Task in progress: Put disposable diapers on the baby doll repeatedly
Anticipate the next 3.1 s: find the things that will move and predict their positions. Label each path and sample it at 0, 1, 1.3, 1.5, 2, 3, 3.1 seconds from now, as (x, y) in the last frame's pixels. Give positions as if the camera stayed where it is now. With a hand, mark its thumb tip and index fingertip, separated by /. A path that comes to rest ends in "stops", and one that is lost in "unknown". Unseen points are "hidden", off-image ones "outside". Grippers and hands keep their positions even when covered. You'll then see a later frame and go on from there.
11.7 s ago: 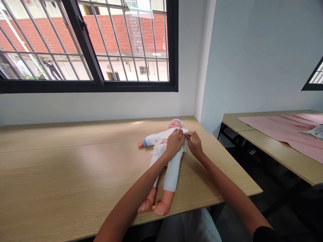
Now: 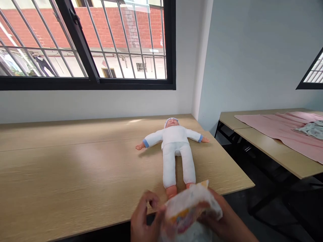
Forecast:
baby doll in white outfit: (176, 145) (173, 143) (174, 142) (175, 138) (173, 125) (179, 138) (180, 142)
white disposable diaper: (189, 214) (288, 152) (222, 155) (212, 170) (196, 174) (190, 179) (177, 162)
left hand: (164, 207)/(157, 209) (168, 177)/(186, 177) (168, 171)/(180, 172) (159, 154)/(176, 154) (168, 116)/(181, 119) (173, 148)/(188, 153) (176, 169)/(188, 176)
right hand: (197, 217)/(189, 198) (318, 132)/outside (226, 174)/(221, 165) (222, 193)/(210, 179) (208, 202)/(196, 189) (185, 188)/(177, 177) (185, 191)/(178, 175)

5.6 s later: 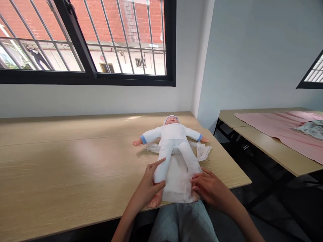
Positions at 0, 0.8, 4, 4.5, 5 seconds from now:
white disposable diaper: (177, 171) (177, 171) (175, 142) (175, 142) (183, 141)
right hand: (195, 187)/(191, 188) (202, 179)/(193, 175) (189, 131)/(191, 134) (191, 132)/(192, 135) (194, 148)/(195, 143)

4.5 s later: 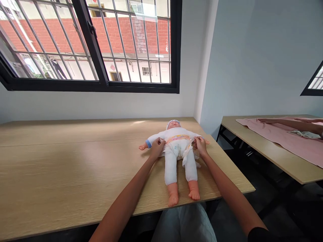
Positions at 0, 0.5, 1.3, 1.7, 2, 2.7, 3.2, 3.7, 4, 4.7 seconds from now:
right hand: (194, 136)/(195, 139) (196, 152)/(198, 147) (200, 143)/(201, 141) (202, 137)/(205, 137) (201, 136)/(204, 135) (201, 137)/(204, 136) (201, 138)/(202, 136) stops

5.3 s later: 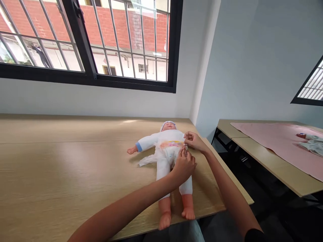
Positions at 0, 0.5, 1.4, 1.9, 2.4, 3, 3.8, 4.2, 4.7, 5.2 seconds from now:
left hand: (196, 163)/(190, 158) (197, 165)/(191, 159) (156, 149)/(158, 148) (151, 153)/(151, 151) unknown
right hand: (185, 143)/(185, 140) (186, 134)/(183, 135) (198, 135)/(197, 139) (197, 136)/(196, 140) (197, 137)/(195, 140) (176, 141)/(175, 141) (156, 153)/(159, 148) (163, 148)/(163, 143) (169, 146)/(166, 142) (173, 143)/(177, 138)

